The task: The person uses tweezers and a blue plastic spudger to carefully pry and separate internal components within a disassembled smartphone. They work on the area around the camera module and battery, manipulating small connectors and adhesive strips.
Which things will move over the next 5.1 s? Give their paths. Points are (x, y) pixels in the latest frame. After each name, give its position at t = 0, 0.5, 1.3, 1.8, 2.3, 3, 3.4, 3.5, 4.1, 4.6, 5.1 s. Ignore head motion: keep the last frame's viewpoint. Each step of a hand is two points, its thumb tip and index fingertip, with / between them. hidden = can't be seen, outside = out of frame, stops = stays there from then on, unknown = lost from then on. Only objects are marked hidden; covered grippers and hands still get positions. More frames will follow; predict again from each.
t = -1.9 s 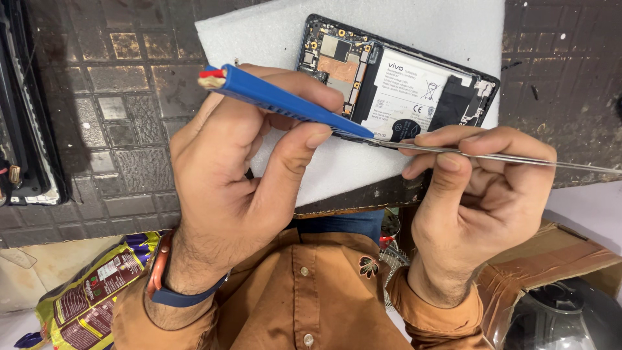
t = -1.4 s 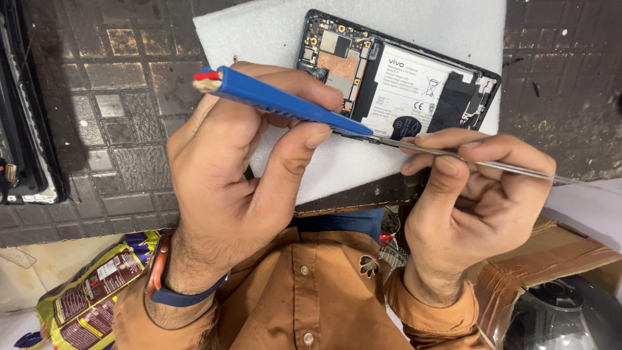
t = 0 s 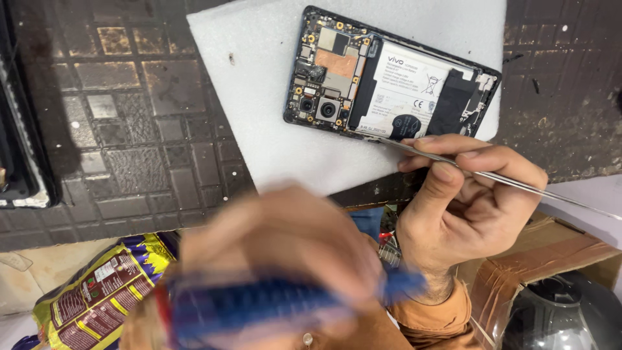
blue plastic pry tool: (287, 303) (292, 238) (298, 162) (146, 187) (340, 181) (347, 172) (346, 168) (345, 170) stops
metal tweezers: (491, 176) (491, 175) (491, 179) (493, 176) (491, 178) (496, 188) (495, 193) (495, 194) (490, 193) (491, 195) (489, 188)
left hand: (329, 244)/(332, 223) (305, 203)/(293, 183) (333, 157)/(320, 131) (248, 167)/(214, 140) (361, 166)/(364, 116) (372, 165)/(364, 135) (372, 156)/(362, 137) (372, 157)/(361, 137) (367, 164)/(362, 135) (362, 164)/(360, 135) (362, 161)/(358, 134)
right hand: (446, 161)/(471, 162) (443, 157)/(467, 161) (443, 161)/(466, 164) (446, 159)/(467, 161) (448, 164)/(470, 163) (451, 174)/(477, 169) (443, 178)/(473, 173) (443, 179)/(473, 174) (438, 173)/(469, 173) (435, 172)/(469, 169) (447, 158)/(470, 170)

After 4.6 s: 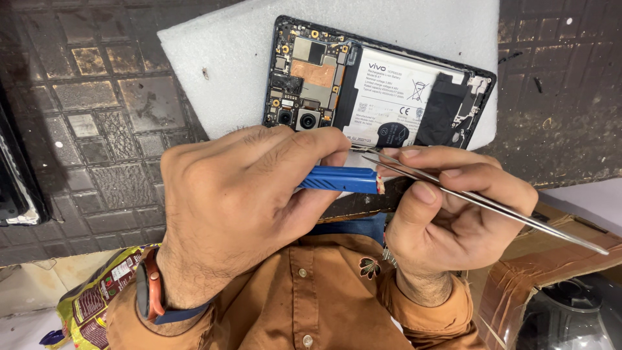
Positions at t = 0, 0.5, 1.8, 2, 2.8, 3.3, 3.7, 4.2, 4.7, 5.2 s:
blue plastic pry tool: (319, 178) (320, 183) (322, 183) (321, 183) (309, 179) (313, 180) (312, 180) (314, 179) (314, 178) (305, 181)
metal tweezers: (483, 201) (482, 193) (474, 205) (483, 187) (498, 211) (477, 209) (470, 210) (475, 203) (560, 167) (569, 22)
left hand: (342, 171)/(337, 143) (343, 169)/(334, 141) (340, 169)/(337, 132) (338, 170)/(336, 137) (332, 160)/(330, 132) (332, 169)/(328, 129) (335, 167)/(327, 127) (337, 166)/(329, 125) (331, 166)/(330, 130) (326, 166)/(320, 136)
right hand: (422, 178)/(461, 173) (437, 161)/(462, 174) (430, 171)/(461, 174) (447, 173)/(468, 166) (459, 190)/(471, 190) (428, 168)/(454, 178) (420, 167)/(447, 177) (423, 162)/(448, 172) (525, 144)/(530, 135) (559, 82)/(575, 54)

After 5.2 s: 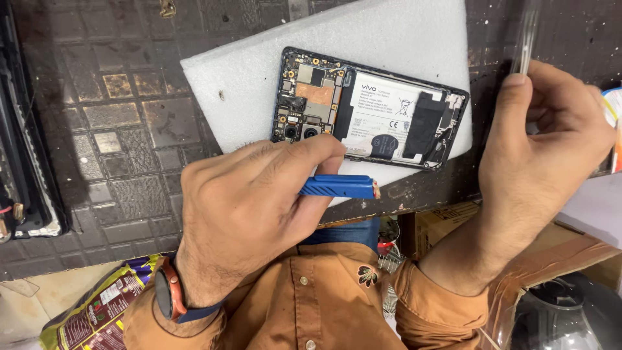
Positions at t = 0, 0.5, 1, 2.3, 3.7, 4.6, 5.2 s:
blue plastic pry tool: (317, 185) (333, 240) (494, 217) (498, 182) (477, 190) (482, 196) (480, 197)
metal tweezers: (525, 53) (513, 49) stops
tiny thin metal strip: hidden hidden (333, 190) (361, 150) stops
left hand: (334, 172)/(330, 146) (343, 204)/(342, 180) (316, 194)/(313, 188) (343, 164)/(339, 155) (347, 160)/(340, 145) (353, 161)/(347, 147) (353, 153)/(342, 142)
right hand: (522, 101)/(533, 79) (322, 244)/(360, 216) outside/(570, 234) (479, 180)/(493, 167) (451, 182)/(472, 175) (451, 189)/(478, 179) (451, 188)/(475, 180)

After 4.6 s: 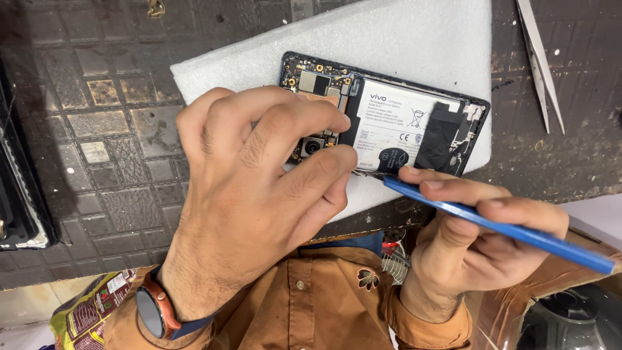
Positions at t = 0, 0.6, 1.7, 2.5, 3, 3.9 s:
blue plastic pry tool: (494, 223) (492, 224) (442, 203) (435, 210) (428, 267) (462, 246)
tiny thin metal strip: (360, 173) (360, 173) (369, 212) (354, 216) (374, 193) (354, 200)
left hand: (352, 183)/(345, 168) (352, 174)/(340, 164) (351, 219)/(346, 208) (346, 227)/(337, 220) (345, 228)/(340, 202) (351, 207)/(330, 193)
right hand: (460, 215)/(489, 203) (459, 213)/(487, 204) (384, 207)/(394, 203) (370, 212)/(385, 205) (384, 206)/(413, 210) (403, 236)/(401, 217)

